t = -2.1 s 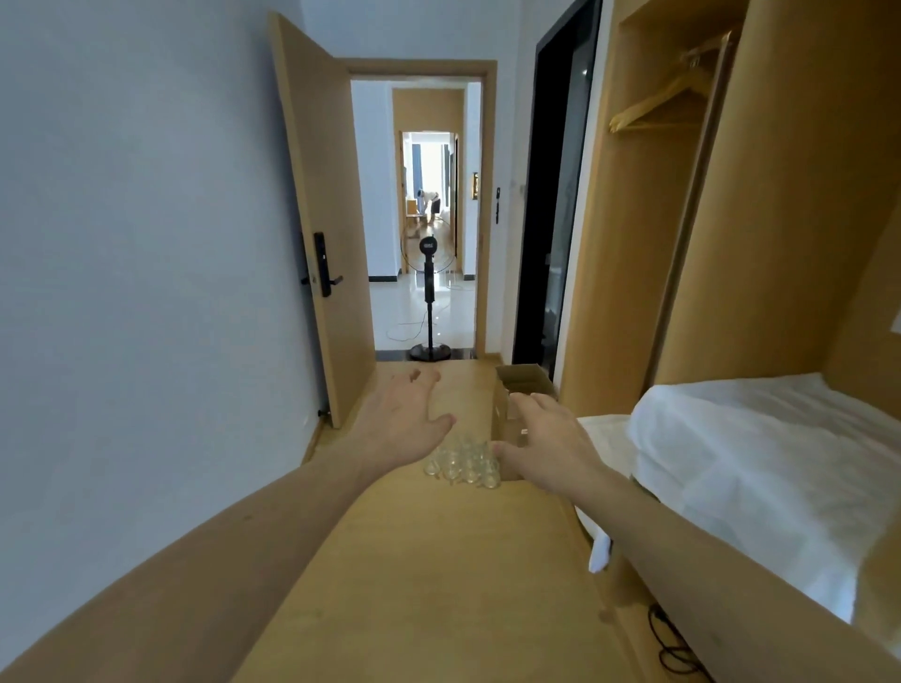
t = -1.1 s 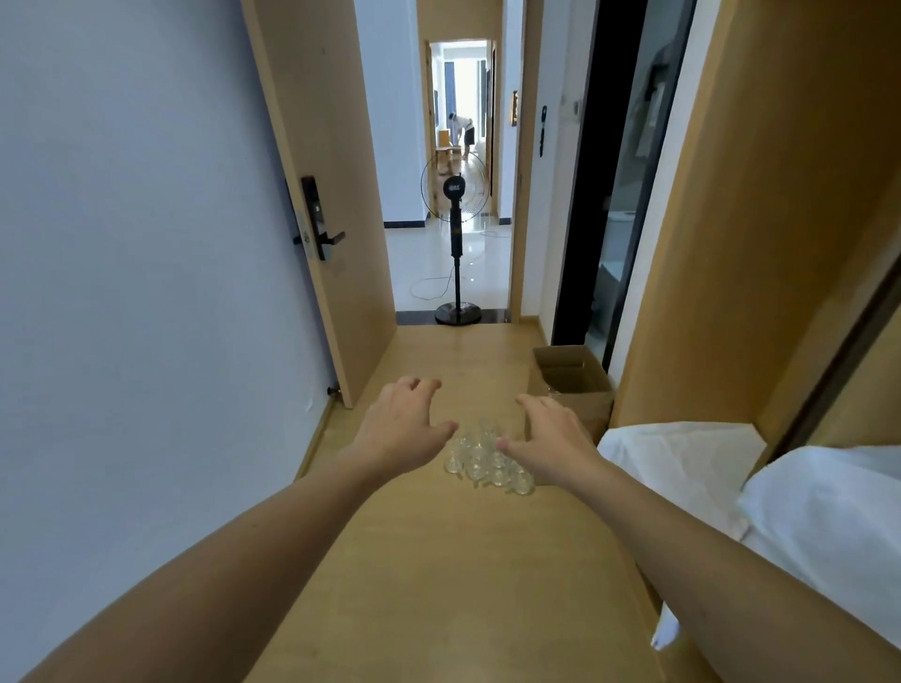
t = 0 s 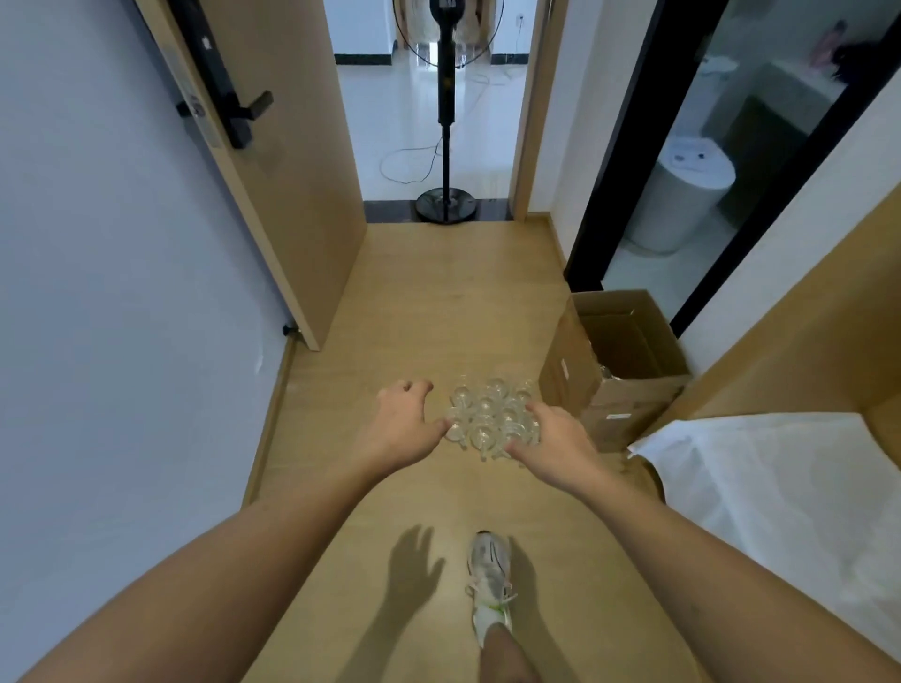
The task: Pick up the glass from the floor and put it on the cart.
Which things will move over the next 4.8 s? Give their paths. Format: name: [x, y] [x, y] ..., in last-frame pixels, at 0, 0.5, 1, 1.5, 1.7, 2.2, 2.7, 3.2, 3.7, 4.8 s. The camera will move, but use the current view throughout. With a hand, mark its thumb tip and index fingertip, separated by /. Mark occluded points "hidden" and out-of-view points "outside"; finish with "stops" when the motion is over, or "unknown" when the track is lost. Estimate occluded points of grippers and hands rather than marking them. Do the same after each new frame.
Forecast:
clear dimpled glass mug: [456, 431] [456, 431] [456, 431] [456, 431] [456, 431] [456, 427] [453, 430] [447, 374] [422, 165] outside
clear dimpled glass mug: [483, 438] [483, 438] [483, 438] [483, 438] [483, 438] [489, 441] [482, 449] [490, 398] [486, 185] outside
left hand: [450, 416]/[427, 383] [469, 360]/[449, 351] [457, 397]/[445, 397] [460, 440]/[453, 441] [467, 444]/[460, 445] [470, 448]/[473, 439] [461, 439]/[460, 439] [454, 375]/[449, 382] [414, 151]/[414, 165] outside
right hand: [503, 439]/[528, 400] [510, 388]/[523, 376] [476, 419]/[491, 418] [475, 447]/[487, 448] [473, 452]/[483, 450] [475, 447]/[476, 451] [476, 452]/[477, 458] [482, 396]/[485, 404] [471, 175]/[475, 187] outside

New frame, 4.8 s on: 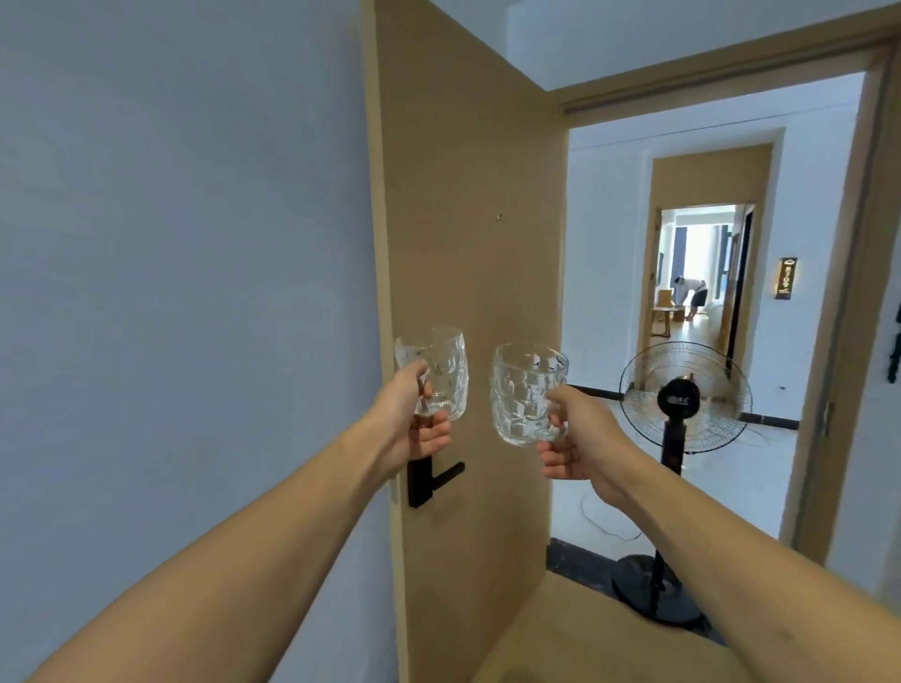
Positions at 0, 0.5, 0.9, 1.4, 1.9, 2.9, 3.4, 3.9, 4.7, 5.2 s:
clear dimpled glass mug: [434, 372] [87, 406] hidden hidden hidden hidden hidden hidden hidden hidden
clear dimpled glass mug: [529, 393] [278, 410] outside hidden hidden hidden hidden hidden hidden hidden
left hand: [426, 367]/[427, 398] [50, 410]/[53, 458] unknown
right hand: [550, 396]/[556, 421] [297, 411]/[312, 443] outside unknown

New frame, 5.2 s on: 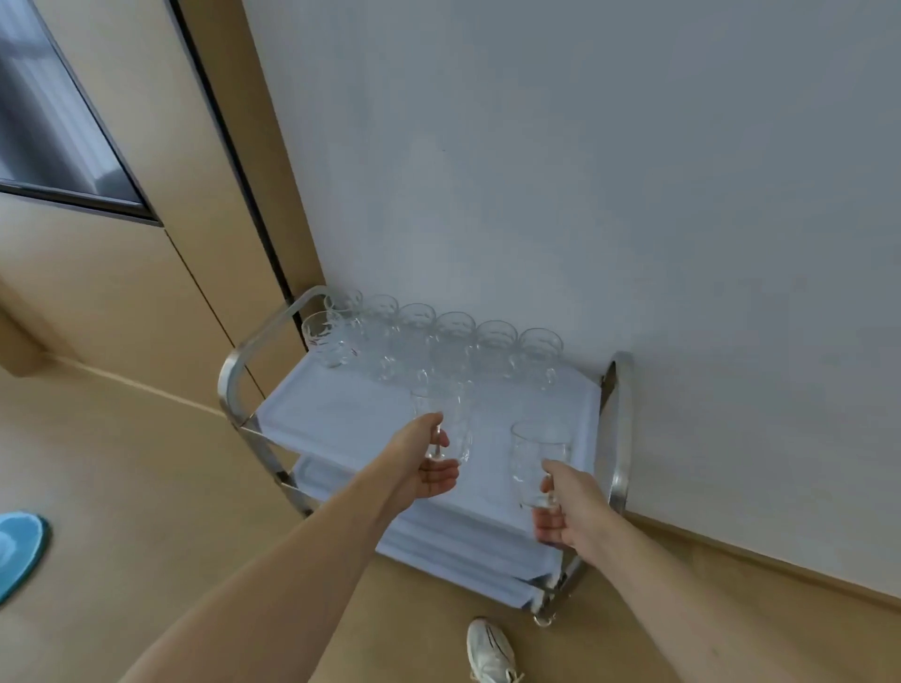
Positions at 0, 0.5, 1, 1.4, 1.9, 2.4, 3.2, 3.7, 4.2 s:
clear dimpled glass mug: [442, 420] [492, 397] [498, 382] [497, 384] [501, 387] [501, 387] hidden hidden hidden
clear dimpled glass mug: [541, 462] [557, 423] [545, 407] [546, 402] [549, 400] [549, 400] hidden hidden hidden
left hand: [443, 418]/[445, 446] [499, 402]/[504, 422] [506, 401]/[516, 411] [516, 402]/[513, 411] [503, 391]/[498, 394] [540, 325]/[543, 300] outside unknown
right hand: [545, 465]/[541, 487] [558, 435]/[548, 449] [550, 423]/[540, 431] [550, 416]/[543, 427] [543, 399]/[559, 401] [577, 376]/[622, 353] unknown

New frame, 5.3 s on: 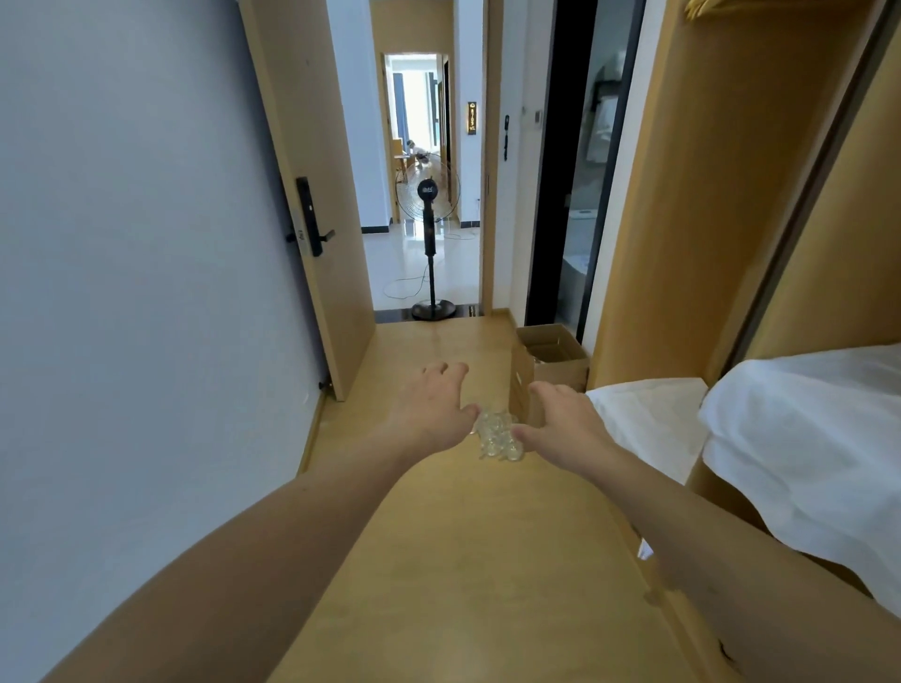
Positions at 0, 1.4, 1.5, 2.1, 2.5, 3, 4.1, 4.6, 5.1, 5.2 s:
clear dimpled glass mug: hidden [492, 447] [492, 447] [492, 447] [492, 447] [492, 447] [493, 448] [486, 432] [487, 333] [490, 305]
clear dimpled glass mug: hidden [513, 447] [513, 447] [513, 447] [513, 447] [513, 447] [517, 449] [509, 435] [511, 340] [513, 315]
left hand: [479, 398]/[463, 361] [442, 309]/[440, 301] [446, 309]/[443, 302] [467, 306]/[462, 303] [472, 335]/[467, 335] [465, 371]/[462, 373] [486, 447]/[485, 448] [480, 428]/[476, 429] [483, 323]/[477, 328] [485, 296]/[480, 301]
right hand: [510, 424]/[531, 382] [461, 331]/[481, 323] [463, 330]/[484, 323] [488, 321]/[502, 320] [491, 345]/[503, 348] [483, 387]/[493, 395] [500, 446]/[498, 446] [500, 433]/[496, 433] [502, 337]/[500, 338] [506, 311]/[503, 313]

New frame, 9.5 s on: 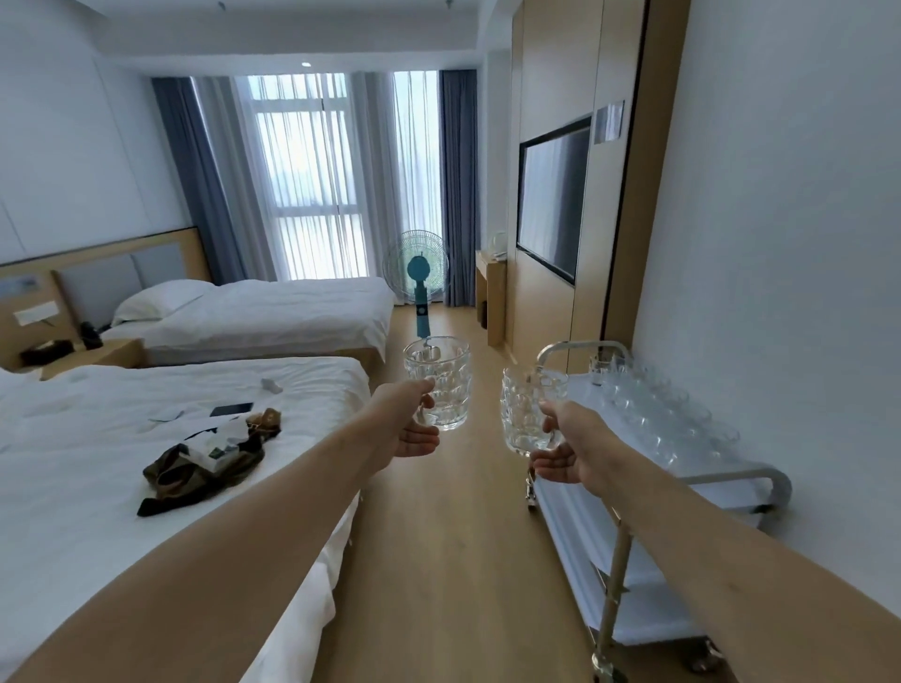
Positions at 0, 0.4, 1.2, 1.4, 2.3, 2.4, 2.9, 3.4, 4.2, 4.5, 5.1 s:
clear dimpled glass mug: [438, 382] [453, 356] [485, 344] [498, 336] [528, 336] [529, 337] [544, 346] [564, 359] [577, 366] stops
clear dimpled glass mug: [534, 408] [519, 379] [534, 367] [541, 361] [557, 366] [556, 368] [570, 379] [586, 382] [593, 388] stops
left hand: [434, 384]/[433, 411] [449, 355]/[449, 374] [483, 341]/[480, 355] [497, 333]/[494, 345] [526, 334]/[520, 342] [528, 336]/[522, 343] [542, 345]/[536, 353] [558, 363]/[555, 369] [573, 374]/[570, 381] [567, 365]/[562, 370] [577, 314]/[591, 311]
right hand: [542, 408]/[542, 430] [522, 374]/[520, 390] [530, 360]/[527, 372] [540, 353]/[536, 364] [551, 355]/[546, 362] [551, 358]/[545, 364] [565, 371]/[556, 376] [577, 382]/[571, 383] [585, 384]/[582, 391] [577, 376]/[587, 387] [569, 328]/[593, 331]

